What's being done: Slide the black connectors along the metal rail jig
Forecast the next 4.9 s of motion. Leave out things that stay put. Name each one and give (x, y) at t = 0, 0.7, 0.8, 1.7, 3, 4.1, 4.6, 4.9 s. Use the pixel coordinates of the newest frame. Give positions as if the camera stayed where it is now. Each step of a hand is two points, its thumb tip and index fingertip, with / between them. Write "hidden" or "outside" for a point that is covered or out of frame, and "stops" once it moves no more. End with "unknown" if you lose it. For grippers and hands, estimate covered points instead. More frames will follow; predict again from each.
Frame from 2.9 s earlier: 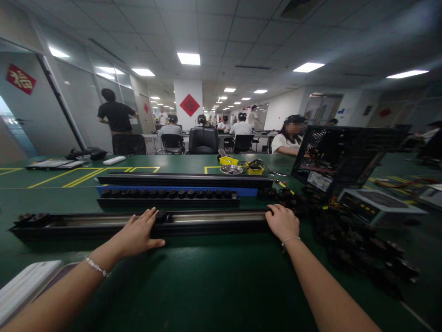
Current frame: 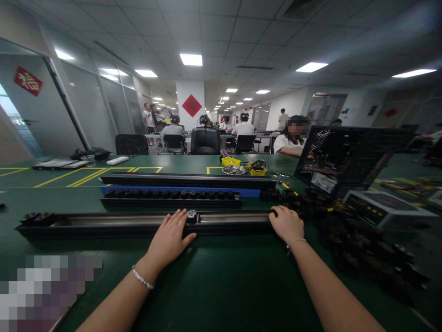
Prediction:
black connector: (192, 216) (195, 217) (195, 217) (203, 216) (210, 217) (212, 215) (214, 215) (216, 215)
left hand: (195, 234)/(190, 213) (196, 234)/(191, 217) (196, 235)/(192, 217) (201, 237)/(200, 218) (203, 238)/(205, 218) stops
right hand: (273, 214)/(271, 210) (274, 214)/(271, 210) (274, 214)/(271, 210) (274, 214)/(271, 210) (275, 214)/(271, 209) (210, 217)/(211, 210) stops

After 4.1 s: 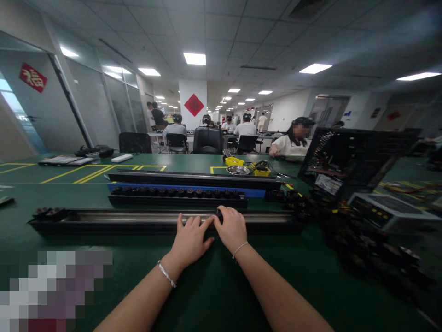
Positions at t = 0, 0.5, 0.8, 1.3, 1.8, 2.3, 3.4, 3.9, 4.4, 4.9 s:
black connector: (219, 214) (221, 215) (222, 214) (228, 214) (233, 214) (238, 214) (248, 213) stops
right hand: (217, 216)/(218, 210) (220, 216)/(219, 210) (219, 215)/(220, 211) (226, 215)/(225, 210) (230, 216)/(229, 211) (236, 216)/(236, 209) (244, 216)/(247, 208) (247, 216)/(246, 212) stops

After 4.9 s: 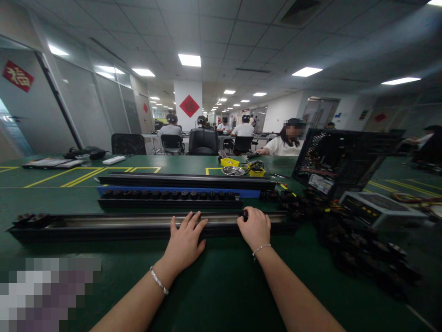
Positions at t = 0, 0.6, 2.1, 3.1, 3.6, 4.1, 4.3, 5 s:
black connector: (246, 215) (246, 214) (253, 215) (259, 214) (259, 214) (262, 213) (263, 213) (266, 214)
right hand: (243, 217)/(243, 212) (244, 217)/(243, 213) (251, 217)/(251, 207) (255, 217)/(258, 208) (256, 217)/(258, 208) (259, 217)/(260, 209) (260, 217)/(261, 209) (264, 217)/(265, 209)

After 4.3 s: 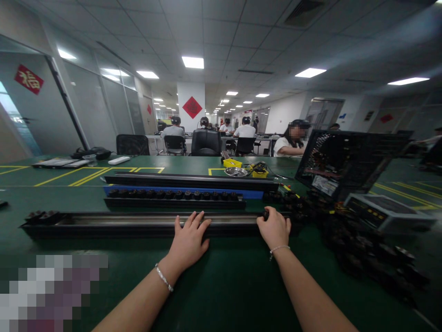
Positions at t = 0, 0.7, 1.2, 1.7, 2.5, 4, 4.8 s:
black connector: (267, 214) (270, 215) (274, 214) (278, 214) (288, 214) (302, 216) (310, 216)
right hand: (264, 218)/(265, 210) (267, 218)/(268, 210) (272, 218)/(271, 211) (275, 218)/(275, 211) (284, 217)/(288, 210) (296, 216)/(301, 212) (304, 218)/(307, 212)

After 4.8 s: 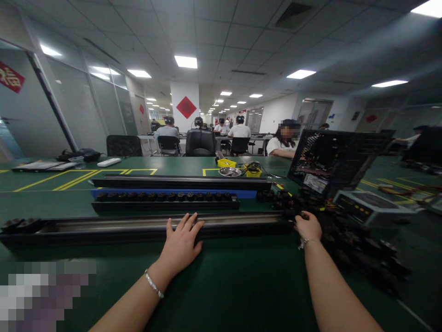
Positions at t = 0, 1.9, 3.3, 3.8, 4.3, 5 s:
black connector: (30, 225) (34, 225) (48, 223) hidden hidden (67, 222)
right hand: (296, 216)/(299, 210) (273, 214)/(269, 209) stops

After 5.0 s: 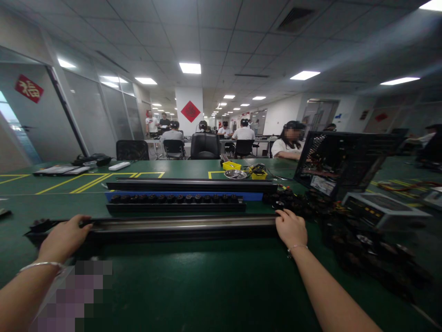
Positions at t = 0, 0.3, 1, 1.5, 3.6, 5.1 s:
black connector: (86, 222) (90, 222) (100, 222) hidden (125, 223) hidden
left hand: (92, 221)/(88, 220) (97, 219)/(83, 213) (103, 221)/(90, 225) unknown

